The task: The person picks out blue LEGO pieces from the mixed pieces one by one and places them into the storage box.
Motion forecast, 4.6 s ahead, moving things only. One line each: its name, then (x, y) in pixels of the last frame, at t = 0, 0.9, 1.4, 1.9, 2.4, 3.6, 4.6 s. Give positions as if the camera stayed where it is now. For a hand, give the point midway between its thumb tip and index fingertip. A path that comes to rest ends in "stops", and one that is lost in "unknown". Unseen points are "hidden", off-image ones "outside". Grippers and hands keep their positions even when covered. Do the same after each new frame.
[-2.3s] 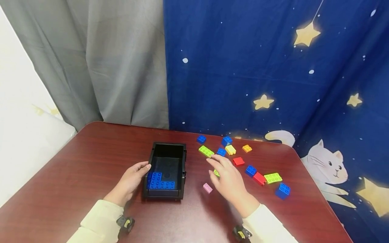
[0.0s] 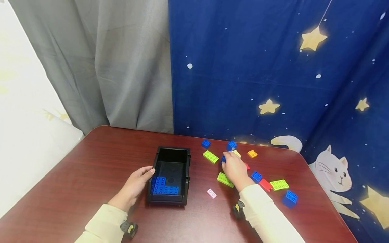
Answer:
small blue square LEGO brick: (224, 159) (224, 160) (224, 159) (224, 160) (222, 160) (202, 157) (180, 163)
right hand: (220, 158) (222, 157) (221, 157) (221, 157) (220, 157) (200, 157) (178, 164)

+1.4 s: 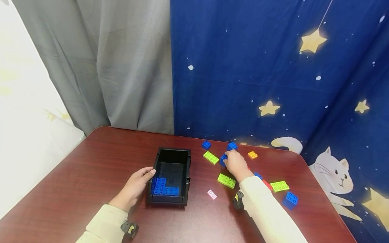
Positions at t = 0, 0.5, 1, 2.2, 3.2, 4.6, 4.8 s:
small blue square LEGO brick: (224, 160) (224, 161) (223, 161) (203, 157) (181, 163) (168, 172) (168, 174)
right hand: (222, 158) (221, 158) (220, 158) (200, 158) (178, 165) (164, 173) (164, 175)

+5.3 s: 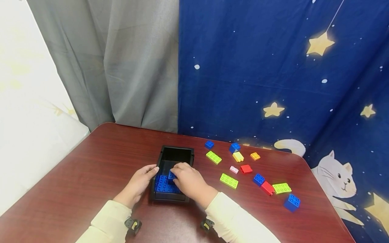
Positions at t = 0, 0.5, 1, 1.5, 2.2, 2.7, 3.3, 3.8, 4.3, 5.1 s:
right hand: (168, 176) (167, 178) (167, 178) (167, 179) (167, 178) (166, 180) (167, 176) (180, 173) (201, 175) (236, 178)

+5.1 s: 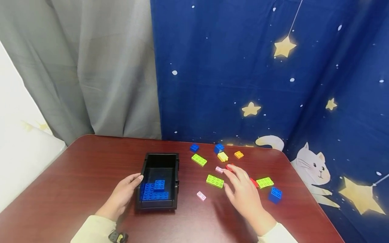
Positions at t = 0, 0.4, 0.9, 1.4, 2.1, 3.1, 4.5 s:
larger tall blue LEGO brick: (275, 195) (275, 195) hidden hidden (272, 195) (273, 195) (253, 186)
right hand: (220, 178) (233, 180) (250, 182) (263, 188) (268, 193) (270, 194) (250, 185)

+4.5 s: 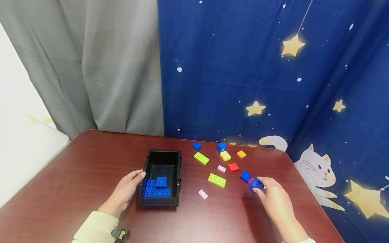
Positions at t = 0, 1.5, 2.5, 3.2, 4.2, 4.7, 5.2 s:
larger tall blue LEGO brick: (257, 186) (202, 176) (170, 168) (156, 168) (151, 170) stops
right hand: (253, 185) (199, 178) (166, 169) (151, 168) (146, 170) stops

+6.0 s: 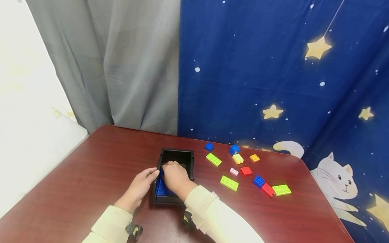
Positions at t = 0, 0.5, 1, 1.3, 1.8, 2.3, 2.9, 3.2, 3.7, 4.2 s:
right hand: (160, 173) (160, 172) (164, 170) (170, 169) (186, 165) (201, 161) (218, 156) (225, 153) (231, 149) (232, 147)

